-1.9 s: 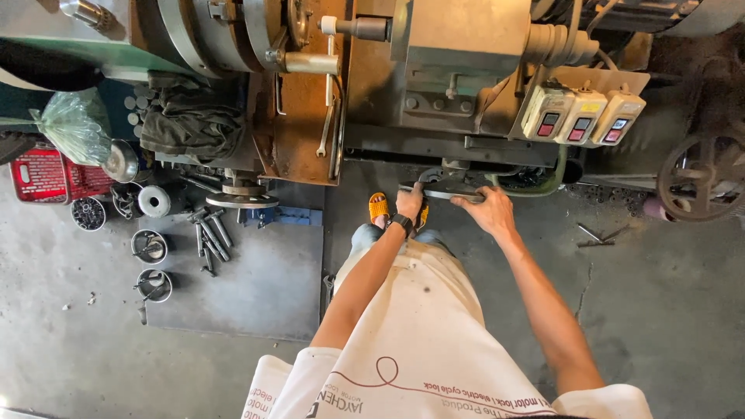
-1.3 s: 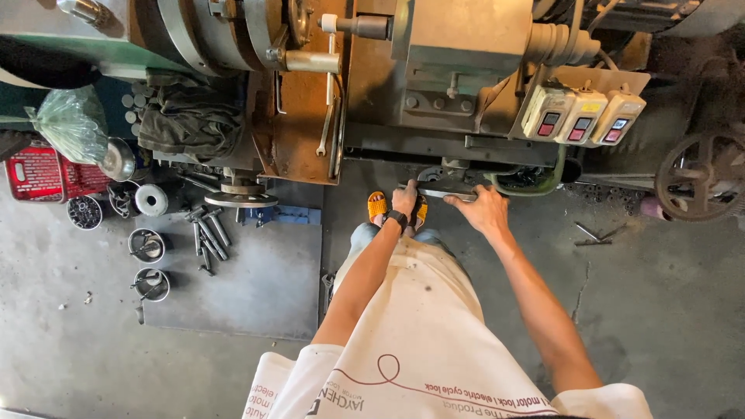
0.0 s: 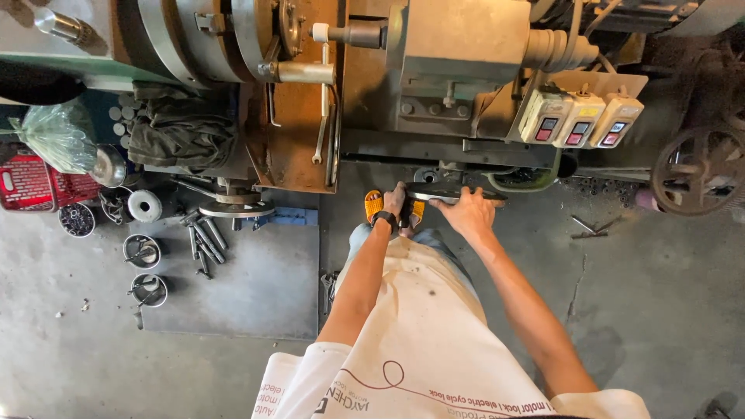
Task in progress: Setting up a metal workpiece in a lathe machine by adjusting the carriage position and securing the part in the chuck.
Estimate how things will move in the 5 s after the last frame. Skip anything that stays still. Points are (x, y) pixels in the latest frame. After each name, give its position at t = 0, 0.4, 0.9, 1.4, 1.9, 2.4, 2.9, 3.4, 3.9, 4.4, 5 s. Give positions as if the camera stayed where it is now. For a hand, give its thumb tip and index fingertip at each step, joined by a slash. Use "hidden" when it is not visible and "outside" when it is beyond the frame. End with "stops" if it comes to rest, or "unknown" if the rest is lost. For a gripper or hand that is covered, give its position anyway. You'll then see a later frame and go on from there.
lathe carriage with grinding spindle: (463, 49) (463, 50) (467, 49) (467, 46) (463, 37) (462, 31) (464, 29) (464, 31) stops
left hand: (411, 180)/(409, 196) (407, 194)/(407, 195) (406, 183)/(408, 197) (406, 185)/(398, 179) (440, 200)/(427, 192) (448, 201)/(431, 194) (454, 203)/(434, 196) (459, 204)/(437, 198) (460, 204)/(441, 197) (464, 204)/(443, 198) (467, 205)/(446, 199)
right hand: (434, 204)/(462, 199) (427, 202)/(459, 195) (435, 211)/(456, 195) (473, 194)/(486, 195) (486, 194)/(497, 191) (488, 189)/(502, 189) (487, 187)/(497, 187) (490, 186)/(496, 186) (490, 187)/(495, 182) (493, 187)/(495, 184) (489, 184)/(495, 191)

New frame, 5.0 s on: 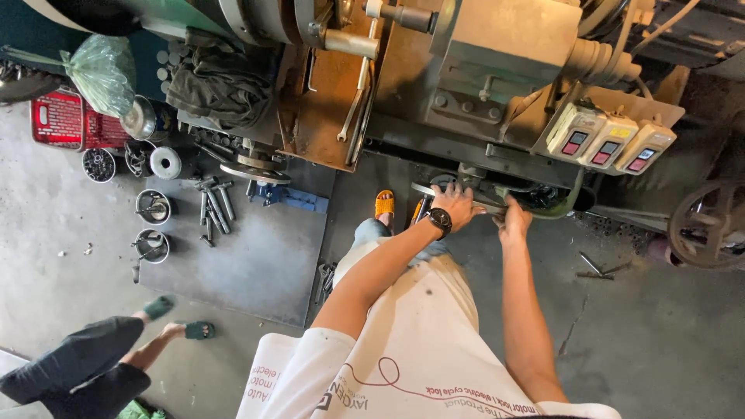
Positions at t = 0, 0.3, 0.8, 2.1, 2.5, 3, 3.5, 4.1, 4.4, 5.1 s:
left hand: (483, 210)/(463, 201) (483, 211)/(466, 202) (491, 212)/(470, 203) (487, 201)/(481, 206) (499, 219)/(480, 203) (461, 204)/(447, 188) (468, 205)/(452, 191) (476, 208)/(454, 199) (478, 210)/(454, 201) (486, 211)/(464, 200)
right hand: (508, 196)/(511, 206) (502, 201)/(509, 205) (503, 204)/(511, 205) (503, 206)/(507, 204) (503, 209)/(506, 206) (503, 206)/(509, 209) (501, 204)/(511, 208) (502, 205)/(511, 209) (504, 203)/(514, 211) (523, 200)/(514, 205)

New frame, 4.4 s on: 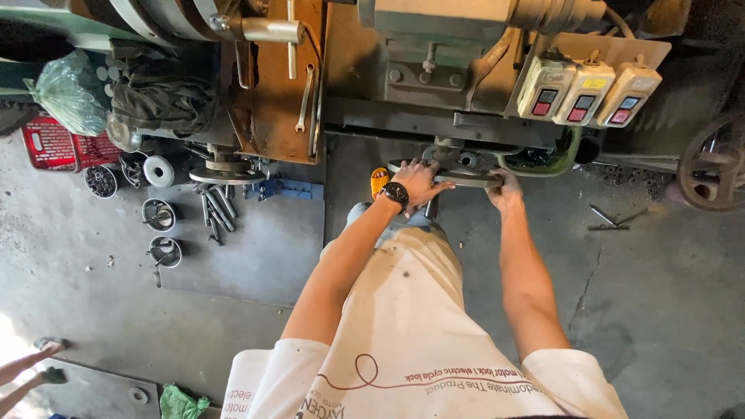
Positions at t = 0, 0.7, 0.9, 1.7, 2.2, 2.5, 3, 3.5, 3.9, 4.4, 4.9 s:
large metal handwheel: (447, 175) (447, 175) (446, 175) (443, 174) (442, 172) (442, 171) (443, 174) (442, 169) (438, 170) (432, 171) (432, 171)
lathe carriage with grinding spindle: (442, 12) (444, 14) (444, 15) (443, 14) (443, 10) (443, 7) (445, 12) outside outside outside outside
left hand: (453, 187)/(430, 179) (463, 187)/(441, 176) (466, 187)/(444, 177) (475, 187)/(449, 177) (481, 188)/(456, 175) (483, 188)/(458, 175) (486, 189)/(467, 179) (498, 187)/(488, 188) (468, 210)/(466, 203) (289, 170)/(292, 184) (243, 67)/(258, 76)
right hand: (491, 171)/(503, 177) (509, 166)/(500, 172) (505, 166)/(499, 175) (488, 173)/(498, 170) (490, 171)/(497, 165) (490, 172)/(495, 165) (489, 172)/(490, 172) (482, 231)/(484, 231) (456, 194)/(463, 190) (429, 217)/(435, 219) (280, 88)/(258, 100)

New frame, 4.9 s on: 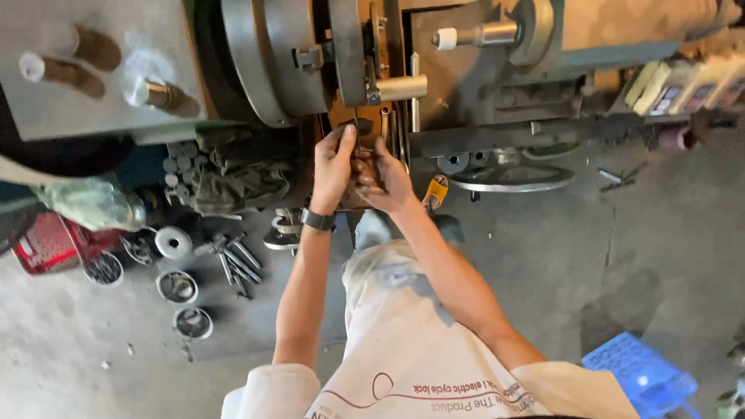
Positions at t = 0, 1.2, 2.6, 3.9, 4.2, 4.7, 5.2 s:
lathe carriage with grinding spindle: (617, 29) (617, 29) (617, 29) (617, 29) (617, 29) (617, 29) (578, 55)
metal cylinder with T-shaped cross bar: (402, 87) (402, 87) (399, 89) (435, 207) (414, 233) (392, 220) (420, 224)
black hex key: (356, 121) (361, 120) (364, 172) (54, 6) stops
left hand: (350, 126)/(359, 131) (365, 119)/(369, 125) (363, 186)/(363, 190) outside (408, 285)/(401, 222) (405, 231)/(393, 229) (432, 235)/(418, 236)
right hand: (380, 138)/(358, 155) (376, 160)/(378, 158) (410, 98)/(421, 78) (451, 216)/(459, 203) (427, 237)/(437, 212) (569, 212)/(591, 201) (525, 193)/(541, 185)

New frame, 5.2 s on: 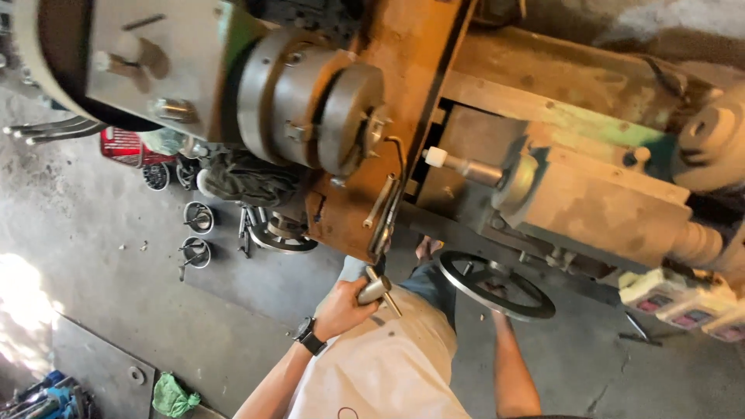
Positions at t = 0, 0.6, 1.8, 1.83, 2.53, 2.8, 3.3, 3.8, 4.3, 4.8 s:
lathe carriage with grinding spindle: (600, 212) (597, 200) (579, 199) stops
metal cylinder with T-shaped cross bar: (374, 290) (383, 293) (367, 296) (366, 299) (393, 155) (406, 122) (409, 116) stops
left hand: (377, 305)/(366, 299) (388, 308)/(378, 303) (362, 314)/(354, 304) (360, 318)/(352, 307) (367, 170)/(371, 142) (394, 141)/(390, 103) (391, 133)/(396, 105) stops
right hand: (520, 301)/(541, 302) (533, 296)/(543, 295) (425, 325)/(437, 310) (420, 327)/(432, 307) (399, 176)/(415, 153) (413, 140)/(425, 114) (425, 135)/(433, 105) (432, 135)/(437, 108) (431, 136)/(438, 108) (432, 134)/(433, 104)

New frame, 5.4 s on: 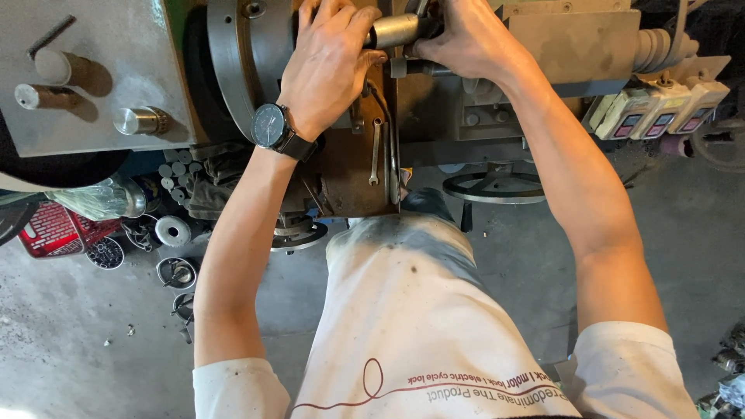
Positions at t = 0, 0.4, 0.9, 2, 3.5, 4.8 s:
metal cylinder with T-shaped cross bar: (395, 30) (396, 30) (396, 30) (394, 29) (395, 30) (378, 43)
left hand: (379, 49)/(376, 20) (378, 50)/(375, 20) (379, 50)/(375, 18) (378, 47)/(373, 18) (378, 47)/(374, 16) (371, 76)/(362, 55)
right hand: (417, 45)/(415, 3) (417, 44)/(417, 8) (419, 45)/(419, 4) (415, 46)/outside (416, 48)/(413, 4) (402, 40)/(393, 23)

